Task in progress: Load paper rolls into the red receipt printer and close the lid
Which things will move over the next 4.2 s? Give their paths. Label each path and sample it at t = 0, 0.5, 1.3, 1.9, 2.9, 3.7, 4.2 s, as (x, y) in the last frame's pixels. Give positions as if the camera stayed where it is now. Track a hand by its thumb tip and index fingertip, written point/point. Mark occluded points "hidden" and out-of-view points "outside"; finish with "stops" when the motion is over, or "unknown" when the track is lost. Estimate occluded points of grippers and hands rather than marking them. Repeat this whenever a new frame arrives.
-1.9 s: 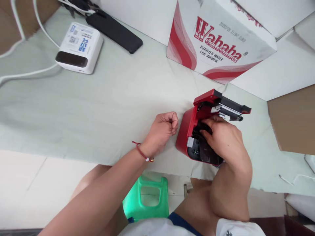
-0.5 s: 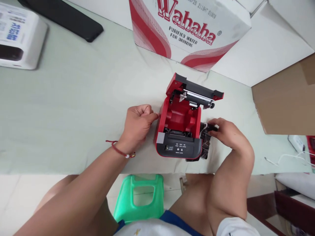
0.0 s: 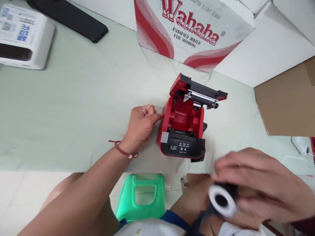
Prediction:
black paper roll with white core: (223, 199) (185, 119) (181, 123) (189, 147) (183, 150) (186, 121) (187, 123)
left hand: (162, 118)/(143, 121) (163, 115)/(146, 119) (184, 155)/(187, 156) (185, 156)/(185, 165) (172, 137)/(161, 93) (163, 121)/(168, 106) (155, 124)/(158, 120)
right hand: (227, 191)/(206, 179) (188, 123)/(182, 113) (224, 112)/(225, 85) (204, 139)/(191, 132) (198, 158)/(179, 152) (188, 120)/(181, 114) (192, 128)/(185, 121)

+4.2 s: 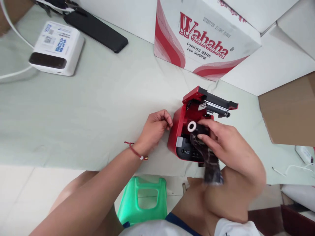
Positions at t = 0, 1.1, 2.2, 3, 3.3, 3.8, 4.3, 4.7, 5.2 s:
black paper roll with white core: hidden (221, 151) (196, 128) (198, 154) (198, 154) (198, 154) (198, 154) (195, 128) (199, 129)
black paper roll with white core: (198, 128) (222, 134) (222, 134) (222, 134) (222, 134) (222, 134) (222, 134) hidden hidden
left hand: (168, 128)/(171, 125) (171, 128)/(172, 127) (170, 130)/(173, 129) (174, 115)/(176, 114) (184, 120)/(182, 106) (190, 134)/(189, 103) (185, 143)/(181, 95) (184, 141)/(184, 104) (182, 141)/(183, 110)
right hand: (203, 133)/(195, 126) (219, 152)/(209, 149) (197, 127)/(191, 118) (220, 120)/(217, 105) (213, 144)/(205, 136) (211, 140)/(201, 140) (215, 164)/(197, 169) (205, 128)/(193, 124) (206, 135)/(195, 129)

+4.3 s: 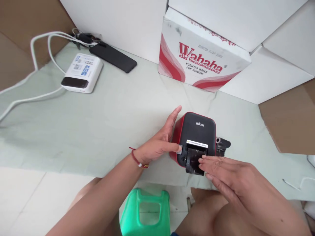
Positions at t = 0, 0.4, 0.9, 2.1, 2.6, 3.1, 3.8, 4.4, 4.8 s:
black paper roll with white core: (195, 161) (194, 137) (198, 138) (216, 139) stops
black paper roll with white core: (223, 142) hidden hidden (247, 192) (193, 132) (190, 131) (199, 151) stops
left hand: (185, 151)/(182, 106) (185, 149)/(184, 114) (183, 149)/(183, 120) (176, 147)/(181, 118) (177, 148)/(180, 120) (176, 149)/(180, 121) (177, 128)/(177, 110) (186, 148)/(190, 122) (186, 153)/(185, 113)
right hand: (214, 171)/(197, 177) (204, 136)/(194, 133) (205, 143)/(195, 137) (243, 191)/(227, 179) (197, 135)/(187, 129) (196, 133)/(187, 132) (217, 141)/(205, 139) (213, 155)/(204, 157) (210, 169)/(192, 168)

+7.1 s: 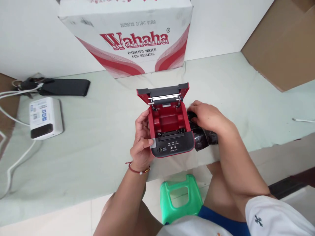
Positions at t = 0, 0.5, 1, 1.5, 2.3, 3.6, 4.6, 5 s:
black paper roll with white core: (192, 117) (176, 130) (167, 120) (166, 125) (166, 125) (166, 125) (195, 116) (193, 119)
black paper roll with white core: (213, 136) (213, 136) (213, 136) (213, 136) (213, 136) (213, 136) (209, 117) (208, 111)
left hand: (153, 140)/(148, 112) (154, 141)/(148, 113) (154, 141)/(148, 113) (149, 137)/(143, 112) (157, 135)/(137, 107) (158, 141)/(144, 112) (149, 123)/(147, 118) (151, 125)/(146, 120)
right hand: (197, 117)/(189, 114) (183, 133)/(171, 129) (174, 118)/(166, 112) (173, 100)/(165, 82) (189, 139)/(183, 145) (175, 132)/(169, 132) (198, 117)/(195, 116) (211, 116)/(204, 112)

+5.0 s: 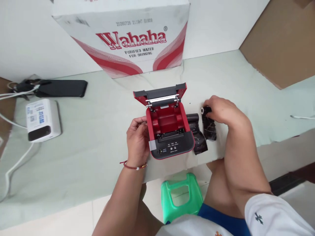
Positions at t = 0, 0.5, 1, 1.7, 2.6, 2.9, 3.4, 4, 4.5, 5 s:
black paper roll with white core: (208, 110) (205, 156) (166, 122) (164, 122) (176, 146) (172, 143) (170, 146) stops
left hand: (151, 125)/(145, 120) (153, 125)/(147, 122) (152, 126)/(148, 122) (166, 161)/(166, 141) (172, 156)/(178, 155) (166, 153)/(170, 149) (158, 147)/(136, 116) (160, 146)/(138, 111) (160, 146)/(141, 111) (160, 146)/(147, 117)
right hand: (211, 115)/(204, 111) (202, 162)/(190, 157) (171, 122)/(166, 121) (178, 146)/(167, 145) (193, 136)/(188, 140) (189, 136)/(185, 140) (182, 144)/(176, 150) (186, 149)/(176, 157) (190, 151)/(176, 158) unknown

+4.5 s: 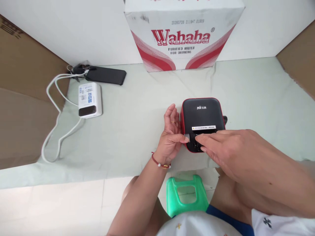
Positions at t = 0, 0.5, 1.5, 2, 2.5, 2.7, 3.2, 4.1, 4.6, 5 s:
black paper roll with white core: (225, 120) (225, 120) (225, 120) (225, 120) (230, 125) (252, 153) (200, 117) (208, 139) (208, 139) (203, 141)
black paper roll with white core: (198, 142) (198, 142) (204, 122) (239, 113) (230, 116) (224, 119) stops
left hand: (190, 139)/(174, 105) (190, 139)/(180, 111) (175, 120)/(176, 118) (171, 111)/(172, 113) (172, 106)/(173, 108) (177, 107)/(177, 107) (187, 110)/(180, 107) (184, 107)/(179, 98) (194, 121)/(179, 101) (198, 133)/(195, 95)

